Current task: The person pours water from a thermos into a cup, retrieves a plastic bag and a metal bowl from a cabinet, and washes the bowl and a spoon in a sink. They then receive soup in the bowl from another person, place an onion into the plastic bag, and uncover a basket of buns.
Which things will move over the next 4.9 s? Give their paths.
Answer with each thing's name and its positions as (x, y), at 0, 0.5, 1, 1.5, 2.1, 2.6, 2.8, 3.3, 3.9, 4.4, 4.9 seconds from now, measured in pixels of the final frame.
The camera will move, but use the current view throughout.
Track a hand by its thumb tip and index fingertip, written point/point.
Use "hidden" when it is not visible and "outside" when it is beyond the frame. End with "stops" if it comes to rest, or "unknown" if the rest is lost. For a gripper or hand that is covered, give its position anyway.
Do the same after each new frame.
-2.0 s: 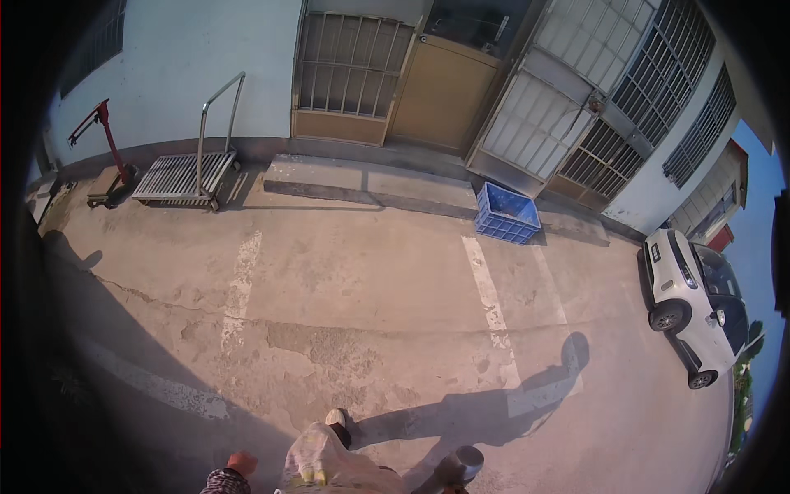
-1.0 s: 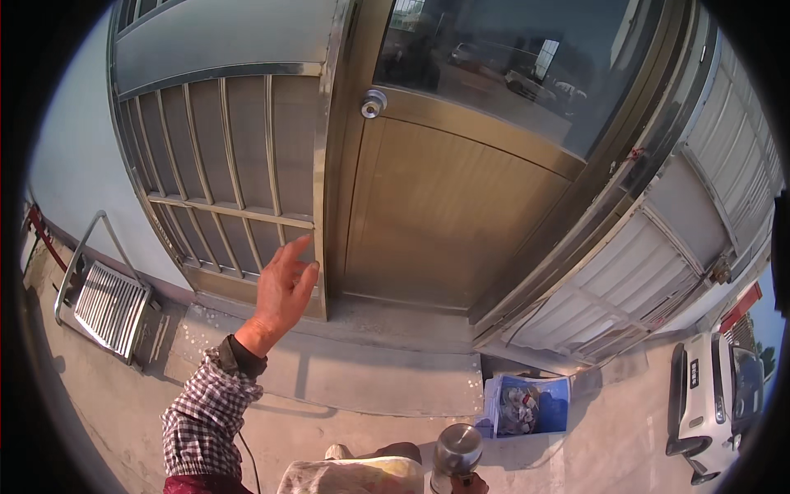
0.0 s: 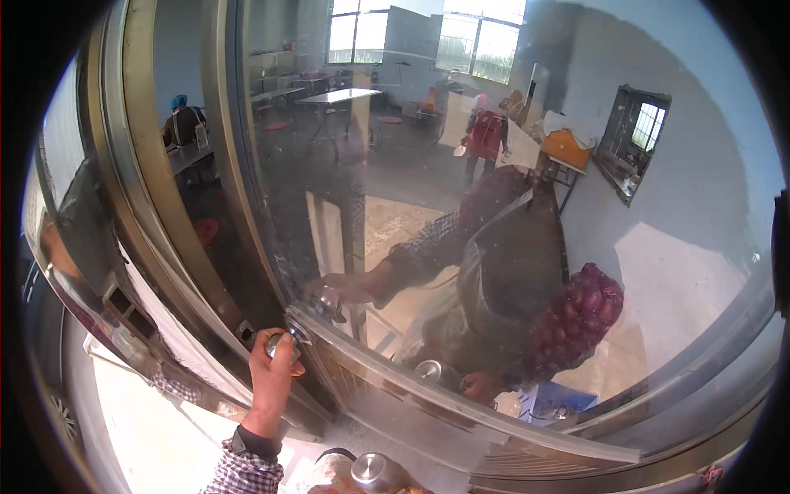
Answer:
steel thermos with olive handle: (374, 483) (377, 405) (380, 258) (382, 172) (322, 116) (287, 111) (278, 109) (261, 103) (261, 99) (270, 96) (284, 93)
steel cup with olive rim: (373, 469) (365, 374) (371, 224) (373, 152) (312, 101) (278, 99) (269, 100) (252, 96) (254, 92) (264, 88) (269, 89)
bronze door with glass panel: (457, 401) (510, 306) hidden hidden hidden hidden hidden hidden hidden hidden hidden
left hand: (285, 331)/(286, 331) (409, 239)/(399, 219) (469, 230)/(475, 230) (344, 154)/(343, 157) (311, 112)/(312, 101) (280, 107)/(277, 103) (270, 105)/(268, 102) (254, 102)/(246, 106) (253, 97)/(256, 95) (264, 90)/(263, 95) (270, 90)/(266, 91)
right hand: outside (380, 415)/(389, 416) (379, 259)/(385, 264) (379, 171)/(385, 174) (322, 115)/(325, 117) (288, 110)/(288, 113) (278, 108)/(279, 110) (258, 104)/(259, 105) (258, 100)/(260, 101) (270, 95)/(272, 96) (283, 92)/(285, 92)

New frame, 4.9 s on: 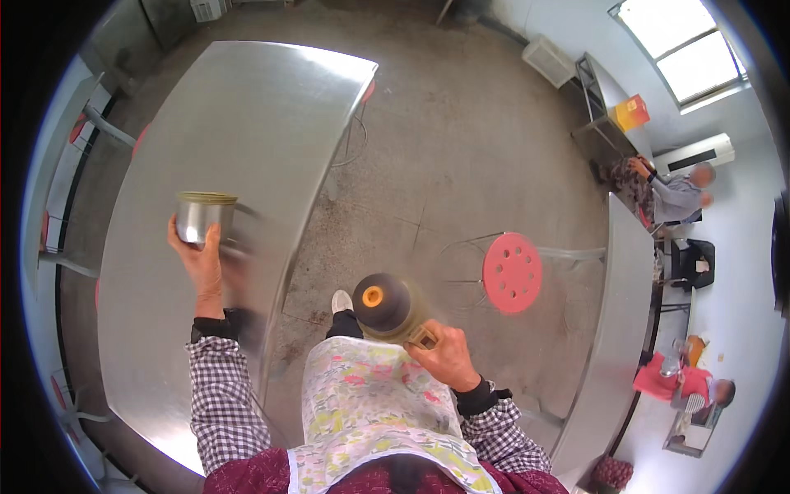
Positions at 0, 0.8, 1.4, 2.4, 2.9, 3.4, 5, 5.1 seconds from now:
steel thermos with olive handle: (397, 317) (429, 220) (464, 162) (475, 140) (450, 153) (420, 165) (415, 121) (406, 87)
steel cup with olive rim: (205, 217) (214, 208) (210, 156) stops
black thermos stopper with orange button: (380, 301) (413, 207) (455, 146) (476, 122) (442, 133) (402, 159) (400, 127) (389, 91)
red round stool: (368, 91) (368, 91) (368, 91) (368, 151) (394, 250) stops
left hand: (215, 220)/(182, 210) (244, 233)/(202, 240) (420, 186)/(413, 178) (364, 199)/(366, 200) (359, 276)/(361, 284) (375, 206)/(341, 192) (424, 136)/(388, 99) (417, 83)/(368, 85)
right hand: (408, 342)/(421, 336) (445, 233)/(452, 229) (476, 165)/(486, 166) (492, 137)/(495, 138) (468, 144)/(474, 144) (439, 162)/(442, 155) (432, 116)/(425, 107) (429, 86)/(420, 76)

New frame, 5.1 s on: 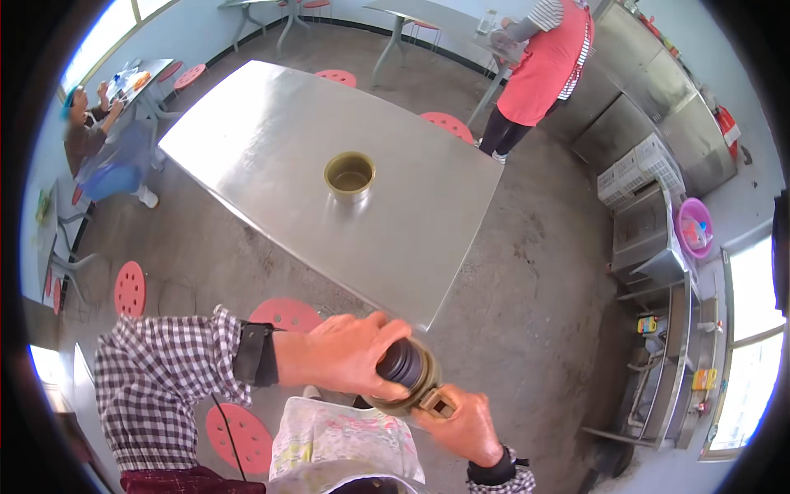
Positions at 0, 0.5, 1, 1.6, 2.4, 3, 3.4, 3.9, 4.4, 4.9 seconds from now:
steel thermos with olive handle: (412, 383) (470, 310) (455, 235) (419, 212) (426, 214) (428, 215) (430, 212) (427, 208) (434, 197) (454, 184)
black thermos stopper with orange button: (397, 362) (444, 294) (428, 215) (332, 142) (274, 261) (291, 276) (306, 283) (309, 275) (319, 236) (426, 126)
left hand: (394, 392)/(402, 339) (428, 324)/(468, 249) (433, 230)/(413, 174) (340, 169)/(331, 128) (277, 258)/(271, 238) (282, 257)/(293, 258) (293, 269)/(307, 267) (306, 279)/(311, 260) (320, 236)/(318, 215) (443, 141)/(408, 111)
right hand: (411, 408)/(432, 401) (484, 330)/(508, 317) (466, 258)/(486, 247) (450, 224)/(468, 216) (451, 217)/(467, 211) (449, 215)/(466, 208) (450, 211)/(464, 203) (443, 207)/(459, 201) (468, 203)/(484, 197) (477, 197)/(494, 193)

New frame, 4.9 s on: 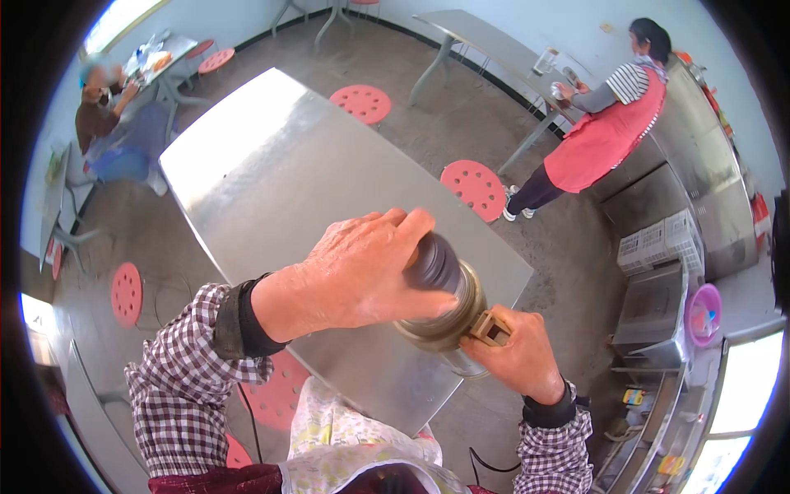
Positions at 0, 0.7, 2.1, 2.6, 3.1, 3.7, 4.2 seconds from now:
steel thermos with olive handle: (447, 319) (453, 236) (365, 199) (367, 217) (363, 188) stops
black thermos stopper with orange button: (428, 266) (471, 180) (392, 149) (393, 146) (369, 133) (369, 133) hidden
left hand: (439, 293)/(416, 233) (462, 209)/(459, 148) (386, 172)/(405, 130) (403, 164)/(414, 112) (316, 287)/(313, 275) (337, 286)/(330, 270) (381, 325)/(379, 313)
right hand: (464, 339)/(486, 333) (468, 254)/(480, 259) (390, 203)/(402, 206) (393, 206)/(402, 209) (434, 209)/(432, 208) (452, 381)/(456, 378) (489, 442)/(491, 437)

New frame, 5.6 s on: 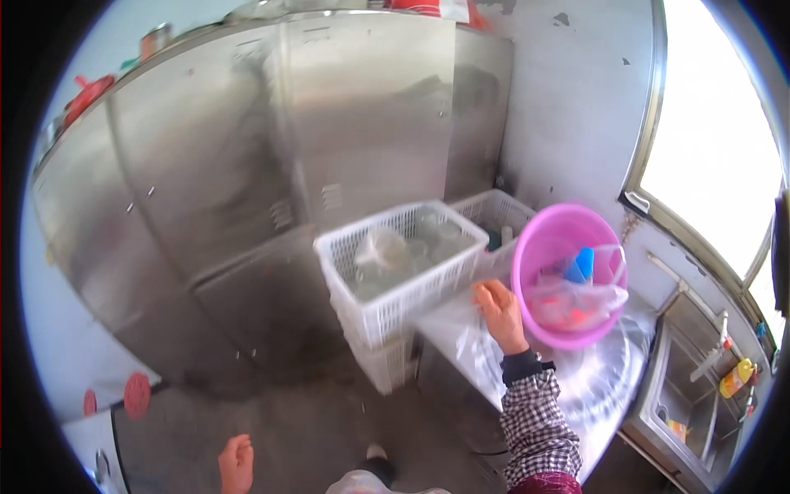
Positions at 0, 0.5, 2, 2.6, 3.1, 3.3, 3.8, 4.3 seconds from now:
translucent white plastic bag: hidden hidden (428, 144) (428, 144) (420, 145) (424, 143) (464, 145) (493, 204)
metal bowl: hidden hidden (428, 144) (428, 144) (419, 146) (423, 145) (466, 148) (498, 206)
left hand: (253, 451)/(250, 439) (338, 209)/(343, 195) (353, 166)/(358, 157) (350, 159)/(352, 156) (351, 158)/(347, 155) (345, 159)/(343, 154) (374, 165)/(379, 154) (455, 207)/(475, 224)
right hand: (482, 289)/(478, 290) (460, 117)/(463, 114) (484, 126)/(484, 122) (463, 154)/(464, 154) (418, 161)/(417, 152) (419, 161)/(420, 155) (465, 178)/(470, 173) (502, 264)/(510, 254)

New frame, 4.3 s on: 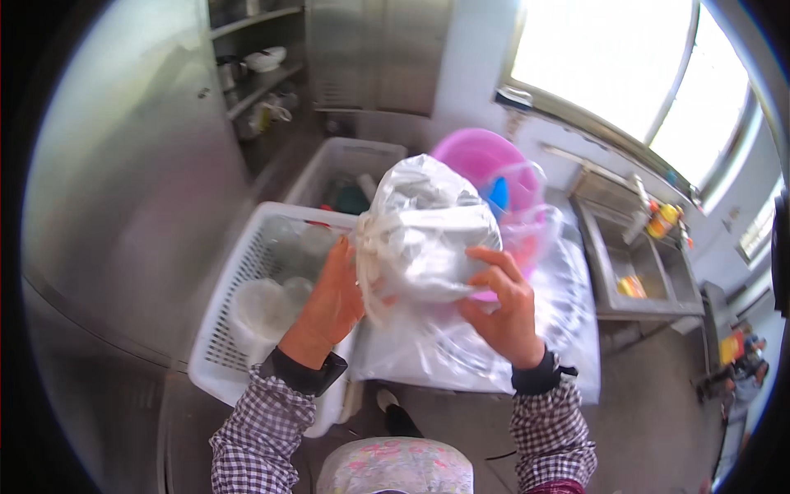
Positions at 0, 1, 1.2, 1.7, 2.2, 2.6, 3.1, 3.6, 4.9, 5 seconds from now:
translucent white plastic bag: (426, 232) (674, 491) outside hidden hidden hidden hidden hidden hidden hidden
metal bowl: (433, 230) (674, 490) outside hidden hidden hidden hidden hidden hidden hidden
left hand: (337, 239)/(374, 239) (667, 483)/(670, 473) outside/(672, 489) unknown
right hand: (463, 299)/(472, 284) outside outside unknown

